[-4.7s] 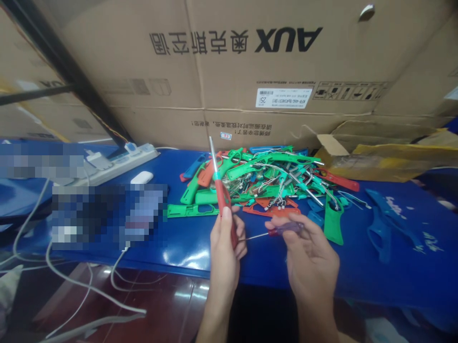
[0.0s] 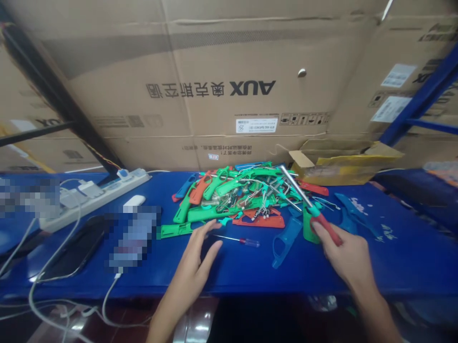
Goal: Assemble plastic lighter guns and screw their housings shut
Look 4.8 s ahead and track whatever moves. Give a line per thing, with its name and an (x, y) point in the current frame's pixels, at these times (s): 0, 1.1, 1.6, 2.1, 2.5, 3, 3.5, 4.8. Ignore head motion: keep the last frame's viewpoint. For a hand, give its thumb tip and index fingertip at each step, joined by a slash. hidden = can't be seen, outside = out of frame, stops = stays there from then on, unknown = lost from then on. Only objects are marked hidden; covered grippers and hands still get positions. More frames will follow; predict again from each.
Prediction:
green housing half: (212, 187) (212, 187) (212, 187) (212, 187) (212, 187) (212, 187) (209, 186) (244, 247)
left hand: (218, 241)/(218, 221) (211, 239)/(201, 213) (210, 238)/(202, 214) (205, 233)/(209, 221) (218, 243)/(226, 239) (221, 246)/(227, 240) (215, 242)/(221, 234) (239, 265)/(238, 248)

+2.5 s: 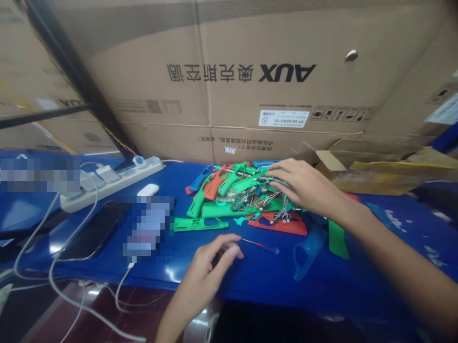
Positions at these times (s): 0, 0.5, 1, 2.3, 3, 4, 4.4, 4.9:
green housing half: (227, 183) (227, 183) (223, 182) (262, 252) (250, 252) stops
metal nozzle tube with igniter wires: hidden hidden hidden hidden (290, 196) (246, 253) (215, 243) (217, 244)
left hand: (235, 246)/(242, 241) (239, 249)/(245, 243) (233, 244)/(238, 236) (255, 272)/(255, 253) (257, 272)/(251, 237) (232, 262)/(236, 232) (212, 252)/(226, 236) (210, 255)/(223, 242)
right hand: (273, 182)/(268, 179) (232, 186)/(222, 182) (225, 184)/(221, 175) (296, 242)/(295, 233) (295, 196)/(290, 197) (245, 254)/(235, 245) (274, 254)/(272, 239) (267, 242)/(268, 222)

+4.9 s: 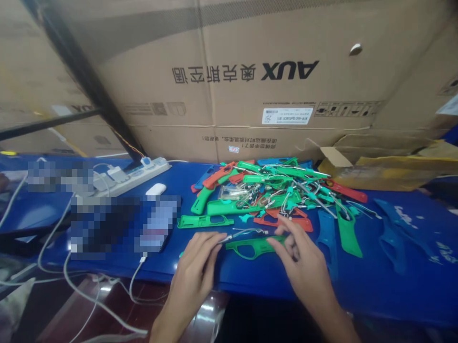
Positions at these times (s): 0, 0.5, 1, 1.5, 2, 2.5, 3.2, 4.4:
metal nozzle tube with igniter wires: (223, 239) (223, 242) (222, 243) (235, 252) (236, 256) (229, 255) (219, 245) (223, 241)
left hand: (217, 250)/(229, 238) (219, 246)/(225, 241) (221, 249)/(227, 243) (241, 253)/(243, 246) (250, 266)/(250, 261) (241, 256)/(239, 265) (229, 247)/(226, 244) (225, 245)/(237, 243)
right hand: (272, 237)/(273, 219) (267, 242)/(264, 227) (274, 243)/(268, 242) (280, 241)/(276, 240) (283, 243)/(280, 243) (279, 251)/(278, 254) (262, 262)/(267, 267) (265, 248)/(262, 252)

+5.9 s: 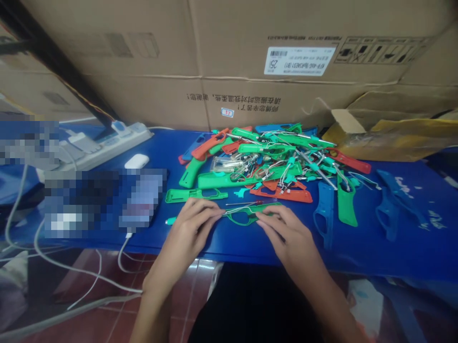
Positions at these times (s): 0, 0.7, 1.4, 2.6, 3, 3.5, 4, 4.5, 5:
small teal trigger: (241, 192) (241, 192) (241, 192) (241, 192) (241, 192) (241, 192) (241, 192) (240, 192) (231, 184)
left hand: (220, 217)/(229, 215) (225, 221)/(229, 207) (234, 224)/(239, 213) (233, 225)/(239, 214) (233, 224)/(237, 214) (237, 228)/(238, 217) (235, 220)/(238, 209) (238, 196)/(237, 194) (242, 194)/(241, 179)
right hand: (263, 222)/(253, 218) (262, 228)/(253, 216) (254, 211)/(249, 200) (251, 214)/(247, 210) (249, 216)/(245, 212) (246, 213)/(245, 211) (250, 209)/(251, 209) (254, 210)/(252, 210) (263, 209)/(258, 208)

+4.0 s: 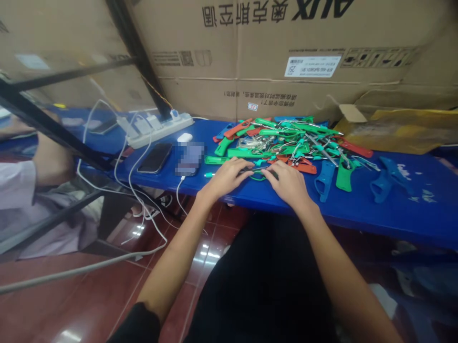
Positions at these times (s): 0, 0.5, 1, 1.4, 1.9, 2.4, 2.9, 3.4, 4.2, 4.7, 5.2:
green housing half: (258, 173) (257, 174) (262, 172) (259, 173) (266, 171) stops
small teal trigger: (258, 163) (256, 162) (251, 151) (244, 174) (251, 171) (257, 179) (254, 179) (256, 178) (256, 178) (260, 176) (262, 177)
left hand: (253, 174)/(255, 169) (256, 161)/(255, 161) (259, 154)/(259, 145) (248, 164)/(245, 174) (249, 167)/(249, 173) (254, 174)/(249, 175) (249, 174)/(246, 175) (254, 172)/(249, 176) (253, 174)/(247, 175) (258, 169)/(252, 171) (262, 171)/(259, 172)
right hand: (263, 170)/(264, 174) (266, 171)/(265, 174) (273, 167)/(270, 170) (271, 173)/(271, 175) (273, 179)/(268, 176) (274, 179)/(268, 177) (274, 178)/(267, 177) (274, 178)/(267, 177) (273, 178)/(267, 176) (271, 180)/(268, 176) (279, 178)/(270, 178)

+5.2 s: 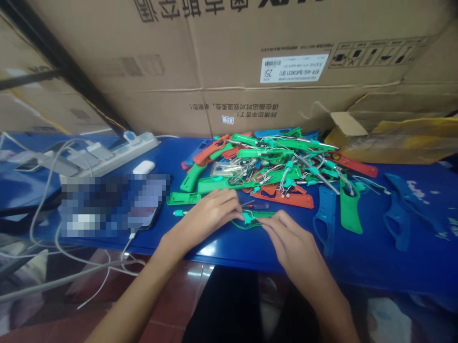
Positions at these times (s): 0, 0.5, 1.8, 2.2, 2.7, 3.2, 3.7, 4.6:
green housing half: (253, 219) (251, 220) (252, 219) (254, 219) (251, 222) (251, 233) stops
metal nozzle tube with igniter wires: (218, 213) (219, 213) (217, 214) (219, 214) (219, 216) (219, 217) (217, 222) (212, 225)
small teal trigger: (248, 217) (248, 219) (249, 219) (249, 220) (252, 218) (253, 222) (251, 231) (249, 234)
left hand: (245, 216)/(241, 216) (243, 217)/(241, 217) (247, 216)/(242, 215) (247, 217)/(243, 218) (250, 213)/(245, 218) (251, 220)/(246, 222) (249, 231)/(247, 234) (243, 234)/(245, 237)
right hand: (269, 225)/(257, 222) (275, 227)/(254, 218) (265, 223)/(261, 225) (266, 220)/(262, 224) (263, 221)/(262, 224) (269, 224)/(260, 226) (267, 230)/(259, 232) (264, 232)/(255, 236)

